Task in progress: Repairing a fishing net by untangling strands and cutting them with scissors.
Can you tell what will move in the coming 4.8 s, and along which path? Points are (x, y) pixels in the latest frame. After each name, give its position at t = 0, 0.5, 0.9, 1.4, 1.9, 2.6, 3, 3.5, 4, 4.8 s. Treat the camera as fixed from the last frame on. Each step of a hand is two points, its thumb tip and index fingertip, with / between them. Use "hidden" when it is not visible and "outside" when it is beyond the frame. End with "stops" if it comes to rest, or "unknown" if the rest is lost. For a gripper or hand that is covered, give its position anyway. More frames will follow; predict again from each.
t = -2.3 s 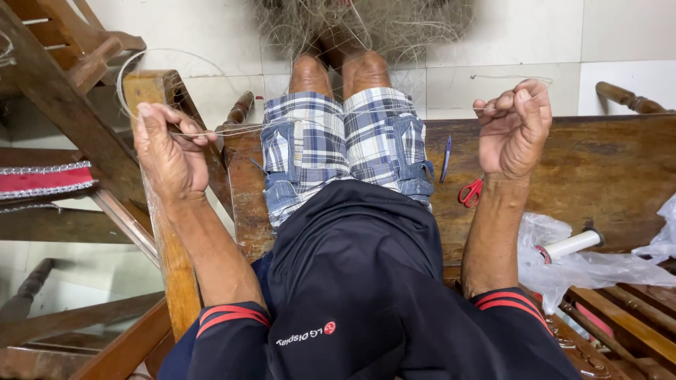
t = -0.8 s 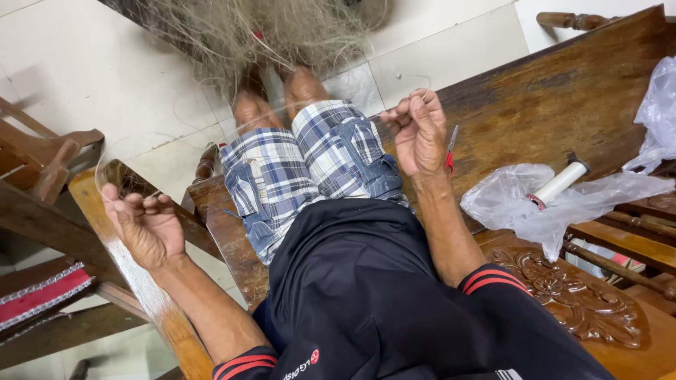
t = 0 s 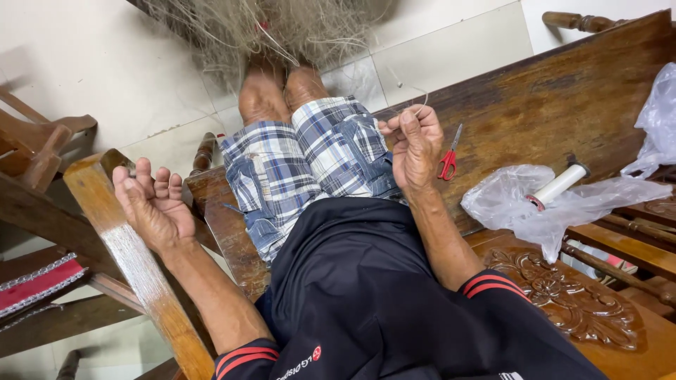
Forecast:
tangled nylon fishing net: (269, 32) (259, 36) (235, 25) (241, 11) (266, 28) (270, 44) (247, 38) (250, 30) (259, 38) (253, 43)
left hand: (127, 180)/(119, 169) (290, 160)/(308, 142) (256, 151)/(267, 150) (213, 131)/(227, 132) (196, 136)/(206, 134) (193, 174)/(198, 173) (127, 210)/(137, 205) (111, 229)/(121, 220) (175, 195)/(185, 190) (41, 256)/(52, 242)
right hand: (406, 113)/(407, 113) (334, 138)/(341, 138) (302, 133)/(306, 136) (335, 118)/(333, 120) (351, 114)/(346, 114) (339, 136)/(339, 145) (336, 126)/(333, 129) (370, 85)/(351, 84) (366, 128)/(349, 136) (455, 62)/(445, 70)

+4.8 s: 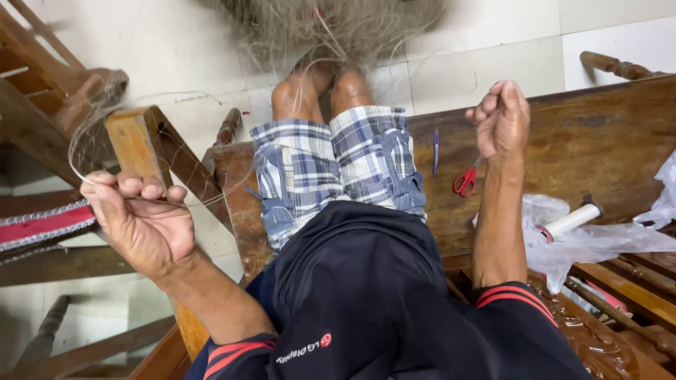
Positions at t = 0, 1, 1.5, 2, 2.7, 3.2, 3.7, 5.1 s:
tangled nylon fishing net: (333, 30) (336, 21) (321, 29) (317, 26) (342, 23) (341, 29) (334, 38) (332, 48)
left hand: (99, 193)/(111, 182) (56, 244)/(63, 231) (38, 233)/(47, 221) (81, 190)/(86, 188) (276, 154)/(291, 157) (247, 137)/(265, 132) (238, 145)/(254, 142) (201, 152)/(211, 149)
right hand: (509, 83)/(496, 89) (359, 88)/(359, 89) (421, 103)/(417, 102) (458, 107)/(452, 100) (367, 139)/(366, 133) (368, 141)/(368, 136) (375, 135)/(371, 133) (419, 134)/(410, 132)

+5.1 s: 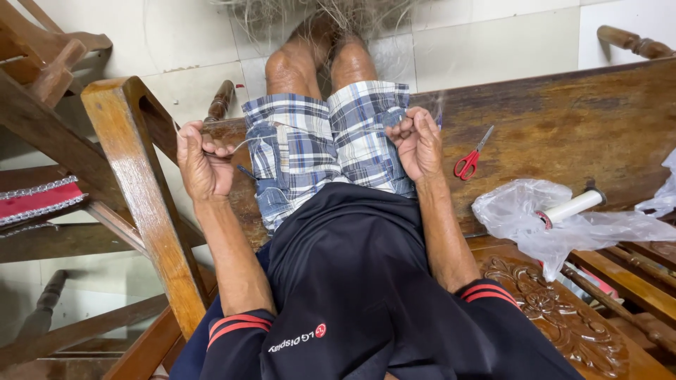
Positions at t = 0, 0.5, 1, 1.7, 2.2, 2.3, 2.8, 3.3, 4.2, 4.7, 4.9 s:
tangled nylon fishing net: (327, 13) (320, 10) (323, 7) outside outside (318, 1) outside outside outside stops
left hand: (187, 127)/(197, 124) (187, 120)/(197, 117) (187, 118)/(209, 110) (156, 108)/(172, 113) (141, 62)/(158, 70) (138, 55)/(156, 62) (157, 35)/(163, 46) (122, 40)/(134, 54) (142, 33)/(159, 45) (146, 32)/(161, 44) (148, 32)/(164, 43)
right hand: (419, 111)/(410, 110) (441, 109)/(432, 112) (444, 113)/(433, 112) (420, 117)/(418, 116) (465, 92)/(464, 93) (480, 77)/(479, 76) (460, 37)/(465, 40) (452, 37)/(456, 60) (546, 3)/(534, 10) (549, 6)/(524, 17) (547, 9)/(520, 23)

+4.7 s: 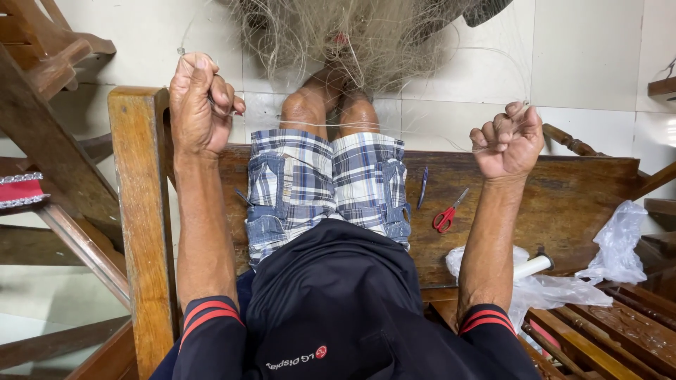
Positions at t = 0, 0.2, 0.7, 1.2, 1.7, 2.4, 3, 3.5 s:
tangled nylon fishing net: (349, 40) (348, 41) (348, 41) (345, 34) (353, 26) (349, 20) (352, 22) (367, 29)
left hand: (204, 57)/(212, 69) (206, 57)/(214, 69) (194, 59)/(206, 69) (172, 63)/(196, 69) (138, 89)/(155, 68) (110, 108)/(122, 70) (71, 99)/(68, 43) (79, 103)/(60, 35)
right hand: (530, 107)/(513, 111) (529, 108)/(509, 114) (484, 117)/(476, 125) (479, 119)/(482, 129) (452, 124)/(451, 126) (410, 123)/(410, 119) (426, 132)/(427, 125) (458, 153)/(461, 146)

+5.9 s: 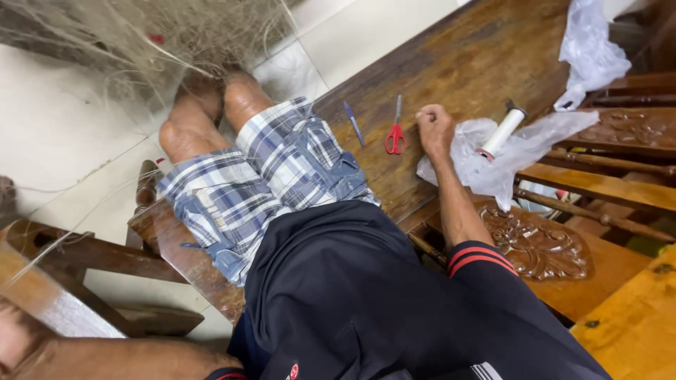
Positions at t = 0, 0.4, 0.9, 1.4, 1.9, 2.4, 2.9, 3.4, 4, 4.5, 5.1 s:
red-handled scissors: (396, 128) (398, 128) (400, 138) (429, 144) (399, 123) (413, 106) (356, 103) (137, 138) (87, 131) (82, 122) (97, 104)
tangled nylon fishing net: (158, 42) outside outside outside (117, 79) (95, 93) (104, 85) (99, 79) (107, 86) (113, 95) (115, 94)
left hand: outside (70, 172)/(69, 154) (218, 163)/(221, 156) outside outside outside (2, 305)/outside outside (16, 307)/(6, 289) (16, 308)/(7, 291) (16, 305)/(1, 287)
right hand: (418, 107)/(422, 105) (388, 146)/(402, 138) (389, 148)/(400, 143) (430, 133)/(424, 140) (408, 121)/(395, 114) (410, 108)/(407, 92) (377, 114)/(359, 95) (207, 102)/(202, 84) (155, 84)/(188, 70) (135, 78)/(196, 67) (149, 58)/(200, 61)

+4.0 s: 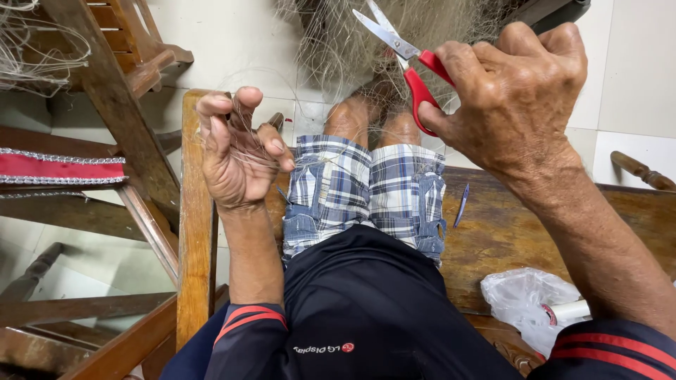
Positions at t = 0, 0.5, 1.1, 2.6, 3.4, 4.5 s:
red-handled scissors: (410, 61) (410, 56) (420, 53) (423, 113) (390, 65) (376, 61)
tangled nylon fishing net: (391, 47) (386, 54) (384, 54) (396, 61) (389, 35) (403, 15)
left hand: (217, 123)/(229, 108) (216, 123)/(229, 110) (214, 122)/(225, 105) (202, 115)/(212, 92) (208, 108)/(221, 89) (208, 111)/(219, 87)
right hand: (419, 66)/(456, 72) (412, 55)/(460, 74) (428, 50)/(462, 73) (410, 145)/(434, 117) (375, 71)/(403, 51) (367, 65)/(378, 45)

